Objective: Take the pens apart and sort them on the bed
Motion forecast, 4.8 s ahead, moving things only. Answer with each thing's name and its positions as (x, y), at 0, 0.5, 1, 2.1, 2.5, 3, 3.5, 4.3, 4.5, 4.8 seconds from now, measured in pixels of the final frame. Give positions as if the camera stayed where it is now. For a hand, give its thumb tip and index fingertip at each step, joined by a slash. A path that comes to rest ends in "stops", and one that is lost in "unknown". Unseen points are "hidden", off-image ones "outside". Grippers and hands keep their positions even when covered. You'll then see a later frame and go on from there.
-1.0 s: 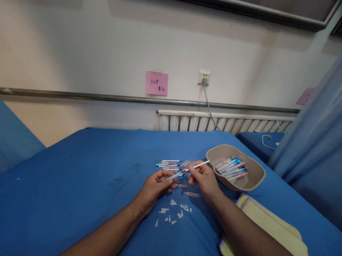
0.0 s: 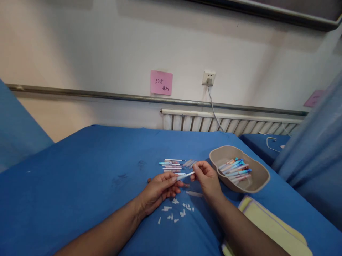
pale blue pen front barrel: (181, 178) (172, 196) (168, 177) (178, 178) (178, 179) (179, 180) (173, 187) (170, 186) (160, 176) (159, 174)
white pen refill: (189, 174) (185, 183) (171, 162) (184, 173) (185, 175) (183, 177) (181, 180) (180, 175) (167, 161) (165, 160)
pink patterned pen barrel: (184, 186) (184, 186) (184, 186) (197, 165) (196, 166) (193, 172) (192, 173) (207, 163) (191, 177) (187, 182)
left hand: (179, 178)/(179, 179) (181, 187)/(185, 191) (170, 177)/(173, 173) (177, 180)/(179, 182) (179, 182)/(179, 185) (181, 184)/(180, 184) (179, 183)/(182, 187) (174, 183)/(177, 181) (165, 172)/(167, 168) (164, 170)/(165, 166)
right hand: (195, 165)/(195, 169) (190, 170)/(189, 175) (191, 168)/(192, 172) (194, 165)/(197, 160) (192, 167)/(196, 162) (186, 175)/(188, 173) (188, 177)/(188, 175) (200, 163)/(200, 164) (184, 177)/(189, 180) (183, 181)/(186, 187)

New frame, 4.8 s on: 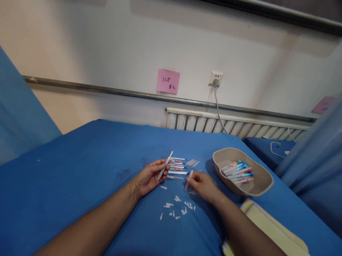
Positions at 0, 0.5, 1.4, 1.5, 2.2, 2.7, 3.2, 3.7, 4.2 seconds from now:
pale blue pen front barrel: (162, 171) (161, 169) (155, 166) (155, 164) (156, 166) (177, 173) (179, 176) (172, 177) (175, 174)
white pen refill: (169, 157) (167, 154) (160, 151) (160, 150) (163, 152) (184, 169) hidden hidden hidden
blue-ended pen barrel: (168, 161) (168, 161) (168, 161) (168, 161) (173, 159) (196, 165) (191, 172) stops
left hand: (168, 167)/(169, 163) (164, 165)/(167, 159) (158, 160)/(163, 157) (157, 160)/(162, 156) (161, 161)/(165, 157) (179, 175)/(179, 176) (182, 180)/(182, 176) (182, 179)/(179, 171) (175, 166)/(175, 168)
right hand: (185, 179)/(188, 186) (200, 169)/(199, 171) (180, 171)/(176, 168) (174, 166)/(170, 164) (175, 162)/(176, 164) (195, 162)/(194, 166) (185, 173)/(188, 173) stops

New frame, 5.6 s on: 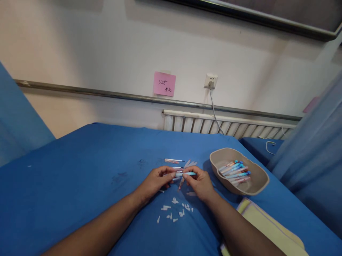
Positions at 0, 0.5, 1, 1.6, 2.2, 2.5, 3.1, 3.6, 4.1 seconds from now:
pale blue pen front barrel: (177, 175) (174, 179) (158, 162) (143, 156) (149, 171) (152, 169) (158, 172) (164, 179) (172, 177)
blue-ended pen barrel: (188, 174) (182, 175) (162, 154) (145, 147) (158, 167) (161, 161) (167, 164) (173, 173) (178, 173)
small white plastic plug: (162, 191) (162, 191) (162, 191) (162, 191) (162, 191) (162, 191) (173, 179) (183, 169) (184, 169)
left hand: (177, 175)/(177, 173) (179, 183)/(177, 184) (161, 158)/(165, 162) (152, 155)/(152, 158) (155, 176)/(152, 177) (162, 174)/(160, 174) (169, 177)/(166, 177) (174, 183)/(175, 185) (175, 177)/(177, 184)
right hand: (183, 175)/(184, 174) (201, 162)/(192, 164) (200, 160)/(196, 164) (197, 163)/(194, 167) (193, 165)/(191, 170) (180, 182)/(177, 182) (165, 196)/(161, 195) (185, 171)/(185, 173) (186, 168)/(186, 170)

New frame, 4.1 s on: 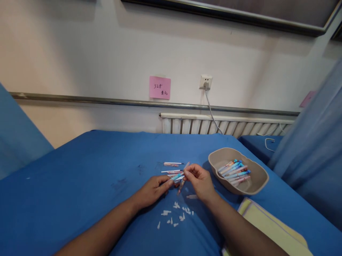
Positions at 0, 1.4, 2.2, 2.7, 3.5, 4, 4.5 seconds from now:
left hand: (174, 181)/(177, 188) (172, 179)/(167, 189) (172, 177)/(170, 188) (174, 180)/(175, 189) (173, 181)/(174, 190) (174, 181)/(175, 190) (175, 181)/(172, 184)
right hand: (184, 171)/(185, 173) (177, 188)/(174, 188) (185, 168)/(183, 175) (189, 165)/(187, 169) (184, 170)/(185, 170) (184, 169)/(184, 170) (193, 164)/(185, 167)

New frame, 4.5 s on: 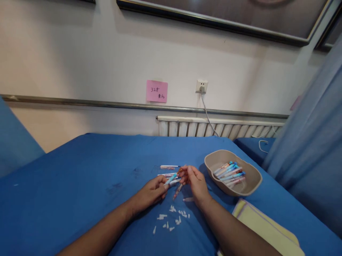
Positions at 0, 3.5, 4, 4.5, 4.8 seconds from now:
right hand: (189, 167)/(181, 170) (180, 183)/(178, 184) (181, 183)/(179, 184) (183, 178)/(181, 180) (187, 171)/(185, 172)

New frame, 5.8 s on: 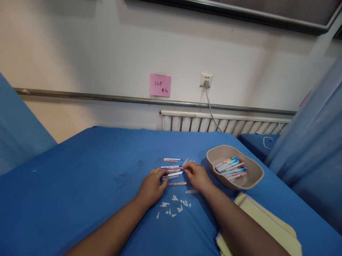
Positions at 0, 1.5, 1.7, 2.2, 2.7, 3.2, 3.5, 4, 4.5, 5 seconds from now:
white pen refill: (175, 174) (192, 157) (193, 156) (193, 160) (181, 168) (176, 173) (189, 160) (187, 163) (179, 172) (176, 170)
translucent pink pen front barrel: (192, 191) (192, 191) (197, 191) (175, 167) (175, 167) (172, 171) (174, 171) (172, 174) (170, 173) (169, 173)
left hand: (168, 180)/(171, 176) (187, 193)/(191, 191) (194, 196)/(195, 195) (173, 169)/(173, 171) (170, 164)/(170, 170) (175, 170)/(175, 168) (178, 173)/(179, 172) (179, 175)/(180, 172) (176, 174)/(176, 173) (175, 172)/(176, 171)
right hand: (186, 171)/(183, 170) (190, 160)/(189, 165) (190, 160)/(188, 163) (193, 158)/(190, 161) (184, 165)/(182, 170) (180, 169)/(178, 175) (193, 160)/(190, 162) (190, 162)/(188, 165) (188, 163)/(187, 168) (185, 165)/(186, 169)

